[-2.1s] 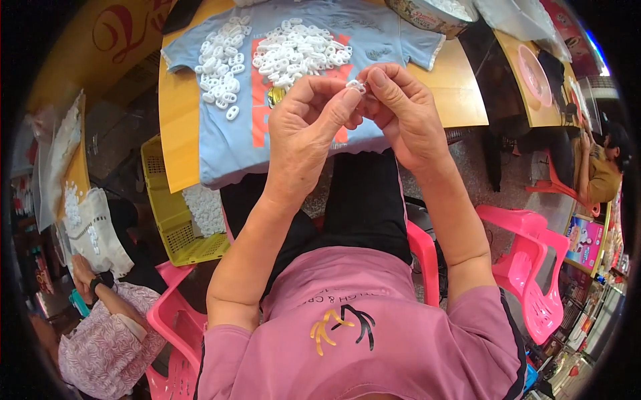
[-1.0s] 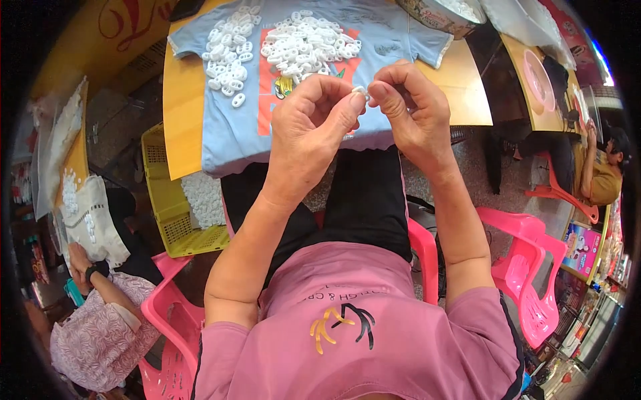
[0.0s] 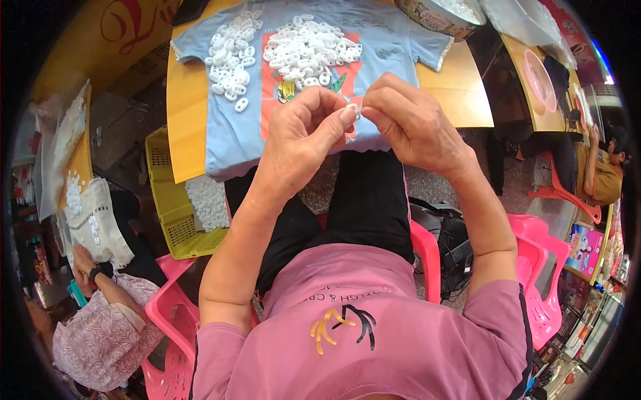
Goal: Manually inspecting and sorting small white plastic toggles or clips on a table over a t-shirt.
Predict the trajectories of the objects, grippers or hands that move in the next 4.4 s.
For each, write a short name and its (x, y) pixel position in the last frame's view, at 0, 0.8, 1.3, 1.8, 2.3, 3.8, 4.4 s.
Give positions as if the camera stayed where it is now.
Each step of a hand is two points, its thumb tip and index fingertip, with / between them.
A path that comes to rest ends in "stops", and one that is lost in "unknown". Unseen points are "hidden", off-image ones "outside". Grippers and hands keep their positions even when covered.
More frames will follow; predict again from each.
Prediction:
small white plastic toggle insert: (354, 110) (304, 116) (300, 112) (296, 107) hidden (318, 99) (324, 95)
left hand: (353, 110)/(349, 114) (304, 119)/(305, 121) unknown
right hand: (369, 110)/(374, 106) (339, 98)/(336, 93) (332, 83)/(334, 71) (347, 75)/(348, 68) (331, 81)/(332, 70) (355, 88)/(342, 74) (359, 91)/(347, 79)

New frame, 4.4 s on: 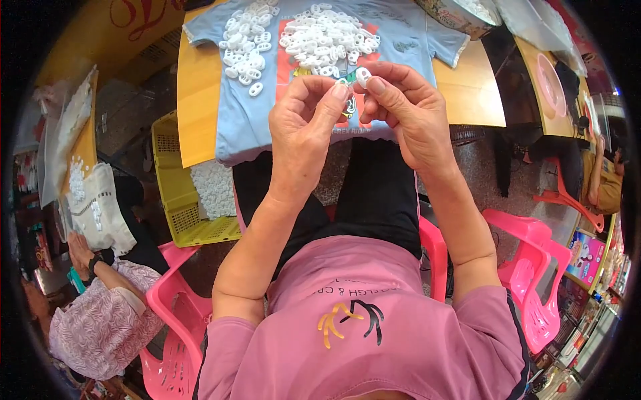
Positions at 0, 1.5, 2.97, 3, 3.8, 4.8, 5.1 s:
small white plastic toggle insert: (343, 83) (328, 94) hidden hidden hidden hidden hidden
white oval two-hole toggle shell: (364, 76) (337, 91) hidden hidden hidden hidden hidden
left hand: (342, 86)/(341, 89) (323, 99)/(326, 92) (176, 189)/(172, 178) (181, 187)/(179, 177) (330, 124)/(331, 114) (323, 113)/(324, 107) (327, 108)/(328, 103)
right hand: (378, 81)/(366, 69) (352, 93)/(338, 72) (367, 60)/(363, 51) (365, 60)/(361, 50) stops

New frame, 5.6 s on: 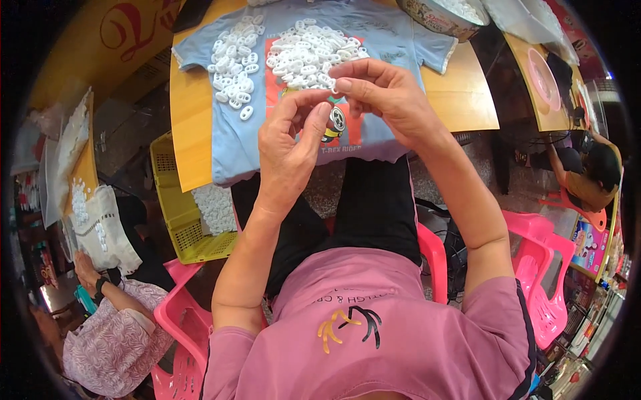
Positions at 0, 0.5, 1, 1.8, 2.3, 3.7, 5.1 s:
small white plastic toggle insert: (335, 87) (343, 97) (355, 104) (378, 112) (382, 119) (381, 113) (380, 110)
left hand: (328, 109)/(328, 100) (339, 107)/(334, 101) (353, 115)/(349, 105) (375, 114)/(373, 110) (380, 123)/(378, 117) (379, 114)/(376, 111) (377, 112)/(374, 108)
right hand: (344, 83)/(333, 78) (357, 98)/(349, 91) (368, 114)/(357, 98) (411, 64)/(411, 58) (412, 71)/(405, 64) (400, 72)/(401, 66) (397, 69)/(398, 62)

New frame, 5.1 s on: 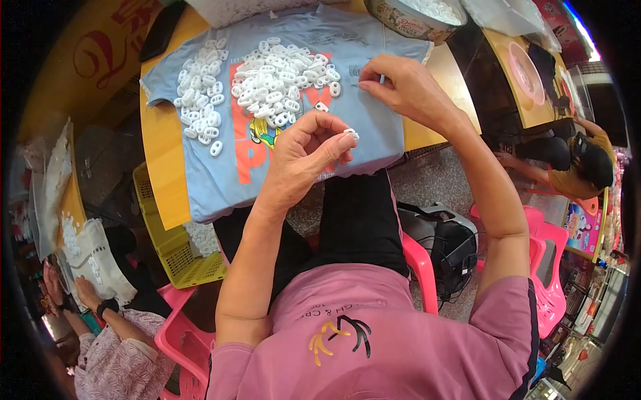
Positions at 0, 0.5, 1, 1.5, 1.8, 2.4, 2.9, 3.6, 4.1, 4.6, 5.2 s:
small white plastic toggle insert: (352, 134) (350, 134) (347, 128) (347, 124) (347, 110) (348, 109) (364, 98) (371, 97) (365, 100) (350, 114) (350, 119)
left hand: (348, 137)/(345, 131) (347, 137)/(344, 133) (342, 131)/(340, 125) (344, 127)/(341, 122) (348, 113)/(345, 110) (349, 110)/(345, 109) (365, 100)/(360, 95) (370, 97)/(366, 93) (364, 102)/(360, 99) (352, 119)/(346, 115) (352, 124)/(346, 121)
right hand: (368, 84)/(370, 76) (349, 79)/(354, 75) (378, 54)/(374, 46) (377, 81)/(368, 80) (378, 83)/(364, 74) (377, 82)/(370, 75) (380, 80)/(372, 81) (381, 81)/(375, 88) (387, 91)/(375, 93) (377, 104)/(365, 105) (368, 111)/(358, 109)

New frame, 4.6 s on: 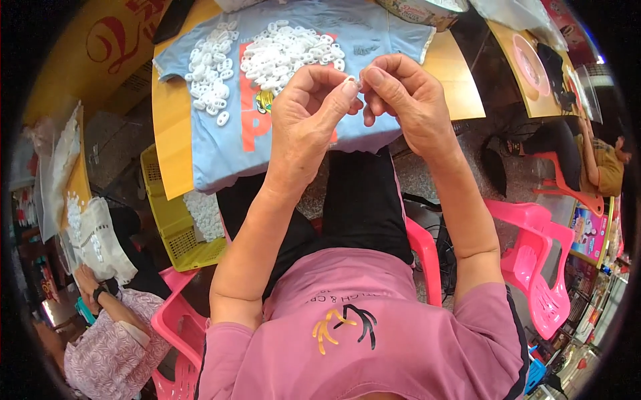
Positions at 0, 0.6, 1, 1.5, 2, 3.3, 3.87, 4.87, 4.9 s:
small white plastic toggle insert: (352, 81) (351, 86) (352, 88) (351, 88) (345, 84) (339, 120) (336, 130) (308, 116) (306, 115)
left hand: (352, 83)/(347, 82) (353, 88)/(348, 88) (353, 92)/(347, 91) (353, 91)/(346, 90) (345, 86)/(341, 87) (338, 124)/(336, 123) (333, 133)/(331, 133) (309, 120)/(308, 118) (306, 120)/(305, 118)
right hand: (377, 71)/(366, 74) (368, 78)/(360, 78) (369, 80)/(356, 80) (364, 78)/(355, 82) (361, 78)/(352, 83) (352, 126)/(357, 122) (349, 132)/(354, 130) (342, 86)/(346, 83) (342, 77)/(347, 74)

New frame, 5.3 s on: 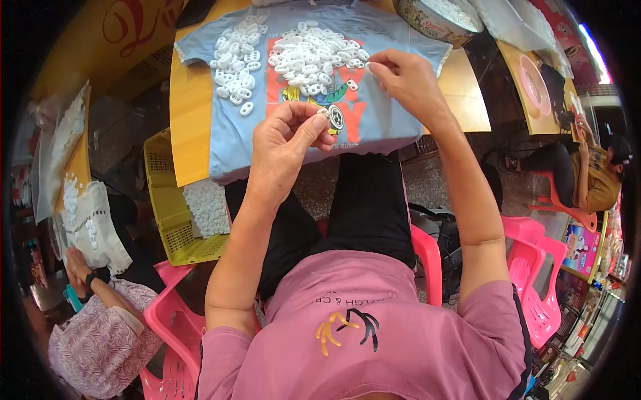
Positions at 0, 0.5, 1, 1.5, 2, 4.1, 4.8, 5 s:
small white plastic toggle insert: (322, 113) (348, 96) (350, 94) (352, 86) (346, 85) (346, 94) stops
white oval two-hole toggle shell: (370, 68) (369, 82) (369, 82) (367, 85) (363, 93) (361, 83) (356, 85) (355, 90)
left hand: (323, 115)/(324, 116) (346, 97)/(346, 99) (351, 94)/(350, 97) (353, 90)/(352, 93) (347, 85)/(347, 89) (349, 95)/(343, 97) stops
right hand: (372, 66)/(375, 61) (383, 82)/(366, 74) (382, 83)/(367, 73) (382, 84)/(361, 74) (371, 96)/(364, 84) (368, 93)/(361, 75) stops

